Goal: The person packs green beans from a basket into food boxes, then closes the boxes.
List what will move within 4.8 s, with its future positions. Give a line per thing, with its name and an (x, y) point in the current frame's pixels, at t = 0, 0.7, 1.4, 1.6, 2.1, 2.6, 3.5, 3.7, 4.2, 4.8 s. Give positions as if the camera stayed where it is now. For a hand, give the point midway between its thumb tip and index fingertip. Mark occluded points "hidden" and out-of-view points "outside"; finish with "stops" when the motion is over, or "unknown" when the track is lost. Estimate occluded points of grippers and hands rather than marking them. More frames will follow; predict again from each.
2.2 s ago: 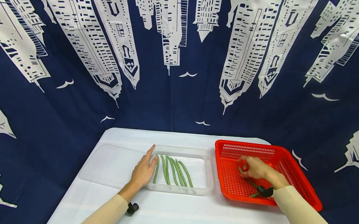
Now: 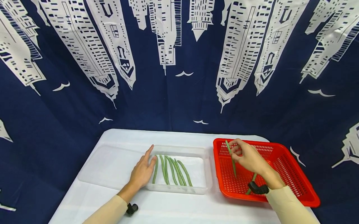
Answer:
green bean: (232, 159) (220, 156) (205, 159) (202, 160) (199, 164) (198, 165) (191, 173) stops
right hand: (233, 151) (221, 147) (206, 150) (203, 151) (199, 155) (198, 155) (199, 156) (202, 156) (217, 154) (238, 166)

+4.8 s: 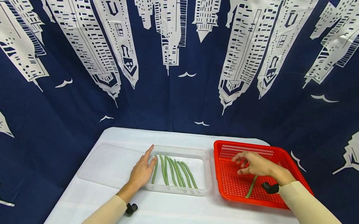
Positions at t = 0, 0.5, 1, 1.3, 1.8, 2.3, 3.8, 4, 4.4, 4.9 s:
green bean: (252, 185) (252, 185) (253, 185) (253, 185) (248, 178) (243, 168) (234, 162) (233, 164) (226, 166) (218, 167)
right hand: (239, 168) (251, 180) (259, 187) (257, 186) (253, 179) (247, 171) (235, 161) (232, 159) (223, 159) (215, 161)

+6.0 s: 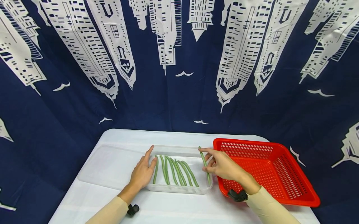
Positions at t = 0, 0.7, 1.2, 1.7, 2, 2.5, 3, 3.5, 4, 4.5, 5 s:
green bean: (205, 164) (204, 165) (203, 171) stops
right hand: (204, 160) (204, 160) (205, 160) (204, 160) (203, 160) (197, 163) (181, 166) (155, 168) (138, 169) (124, 168) (127, 167)

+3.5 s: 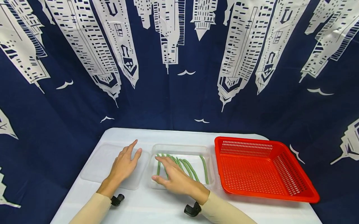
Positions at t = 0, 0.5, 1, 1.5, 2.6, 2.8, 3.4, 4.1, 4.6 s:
translucent plastic box lid: (114, 166) (114, 166) (114, 166) (114, 166) (112, 158) (114, 152) (128, 142) (150, 136) (159, 137)
left hand: (143, 144) (123, 147) (111, 150) (111, 153) (99, 142) (98, 139) (103, 132) (123, 132) (133, 136)
right hand: (158, 166) (141, 167) (127, 166) (130, 165) (131, 154) (136, 147) (162, 134) (186, 136) (196, 140)

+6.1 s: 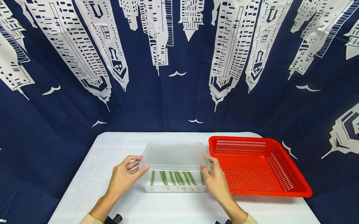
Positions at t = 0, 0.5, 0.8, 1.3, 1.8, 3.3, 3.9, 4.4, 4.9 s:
translucent plastic box lid: (174, 156) (174, 159) (175, 161) (175, 164) stops
left hand: (150, 163) (150, 170) (152, 173) (152, 178) (151, 183) (166, 154) (166, 155) (168, 157) (169, 161)
right hand: (206, 161) (201, 166) (200, 170) (200, 172) (198, 179) (194, 153) (193, 152) (194, 156) (195, 161)

